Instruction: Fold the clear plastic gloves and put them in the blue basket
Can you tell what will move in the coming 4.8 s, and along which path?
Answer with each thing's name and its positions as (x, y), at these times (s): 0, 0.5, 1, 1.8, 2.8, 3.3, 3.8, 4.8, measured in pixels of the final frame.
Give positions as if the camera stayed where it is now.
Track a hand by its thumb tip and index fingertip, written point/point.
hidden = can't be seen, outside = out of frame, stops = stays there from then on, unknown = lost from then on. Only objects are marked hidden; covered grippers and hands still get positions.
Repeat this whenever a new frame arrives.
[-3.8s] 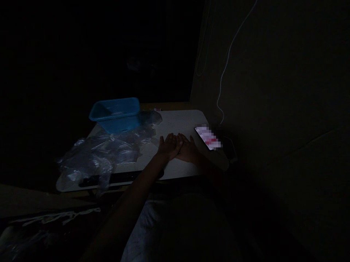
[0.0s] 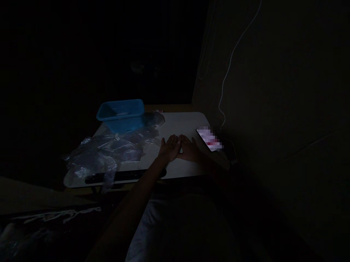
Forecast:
clear plastic glove: (180, 150) (183, 143) (179, 141) (154, 121) (126, 117) (126, 119) (126, 119) hidden
right hand: (175, 154)/(177, 137) (183, 143)/(178, 134) (182, 141)/(183, 141) (159, 119)/(162, 118) (123, 115)/(124, 112) (127, 112)/(128, 114) (127, 111)/(128, 115) (162, 143)/(162, 141)

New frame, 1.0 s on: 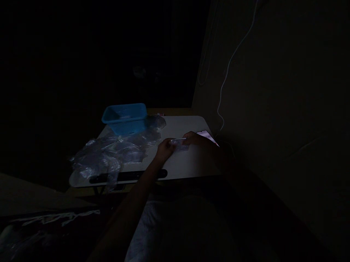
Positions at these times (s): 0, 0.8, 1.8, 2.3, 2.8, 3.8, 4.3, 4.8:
clear plastic glove: (179, 144) (155, 124) (128, 120) (128, 122) (128, 122) hidden hidden hidden
clear plastic glove: hidden hidden hidden hidden hidden (158, 140) (161, 140) (169, 140)
right hand: (182, 144)/(183, 144) (161, 123)/(163, 122) (126, 118)/(127, 115) (129, 116)/(130, 118) (129, 115)/(131, 119) (163, 145)/(163, 143) (168, 142)/(168, 143) (184, 139)/(180, 139)

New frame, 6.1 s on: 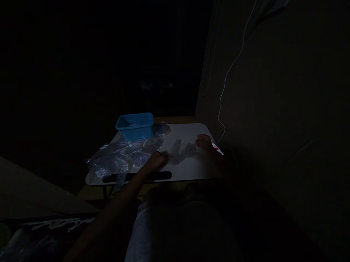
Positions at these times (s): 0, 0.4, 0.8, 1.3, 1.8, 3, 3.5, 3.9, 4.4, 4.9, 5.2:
clear plastic glove: (181, 151) (188, 157) (185, 161) (180, 156) (180, 152) (180, 150) (180, 150) (179, 150) (177, 149) (174, 149) (178, 150)
left hand: (167, 156)/(165, 163) (180, 162)/(190, 152) (180, 159)/(182, 158) (175, 174)/(177, 169) (178, 169)/(185, 164) (181, 166)/(174, 155) stops
right hand: (194, 138)/(197, 136) (190, 142)/(190, 139) (190, 155)/(191, 153) (189, 150)/(184, 143) (190, 156)/(187, 155) (189, 154)/(188, 155) (205, 144)/(204, 142) (186, 156)/(182, 154) (183, 153)/(181, 152) (183, 143)/(180, 139) (187, 150)/(183, 146)

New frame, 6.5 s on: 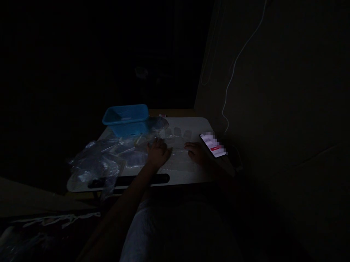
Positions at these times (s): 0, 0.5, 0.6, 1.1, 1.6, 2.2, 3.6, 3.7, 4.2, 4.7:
left hand: (170, 149)/(168, 146) (170, 149)/(167, 148) (169, 149)/(166, 148) (170, 150)/(168, 143) (172, 155)/(174, 148) (170, 154)/(171, 150) (170, 156)/(169, 157) (170, 155)/(170, 155) (170, 155)/(170, 154) (172, 155)/(171, 153)
right hand: (189, 152)/(182, 149) (190, 151)/(184, 150) (192, 150)/(185, 149) (192, 149)/(187, 147) (181, 144)/(176, 142) (180, 146)/(178, 147) (171, 151)/(169, 144) (171, 151)/(169, 144) (173, 151)/(170, 144) (174, 150)/(170, 142)

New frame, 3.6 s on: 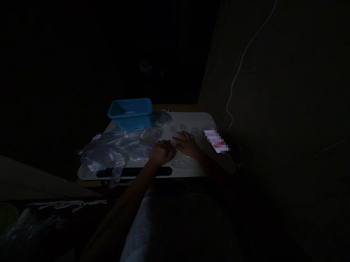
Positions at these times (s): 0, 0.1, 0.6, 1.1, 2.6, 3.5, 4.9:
left hand: (173, 150)/(172, 151) (173, 149)/(173, 149) (174, 149)/(173, 149) (175, 149)/(174, 147) (175, 149)/(176, 143) stops
right hand: (174, 145)/(172, 138) (174, 145)/(173, 138) (176, 145)/(173, 138) (177, 144)/(173, 136) (207, 145)/(206, 139) (196, 152)/(197, 134) (195, 154)/(188, 142)

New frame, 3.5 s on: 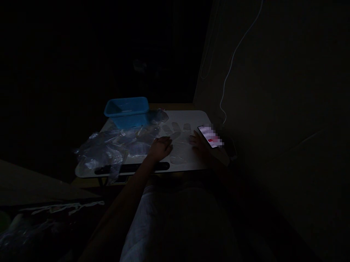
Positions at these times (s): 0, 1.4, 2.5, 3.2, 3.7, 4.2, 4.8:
left hand: (172, 146)/(172, 141) (171, 146)/(174, 141) (172, 159)/(174, 158) (159, 135)/(160, 137) (167, 145)/(164, 139) unknown
right hand: (192, 148)/(193, 131) (191, 149)/(184, 138) (190, 152)/(183, 148) (191, 149)/(189, 150) (192, 141)/(193, 147) (194, 143)/(193, 142) (196, 149)/(196, 151)

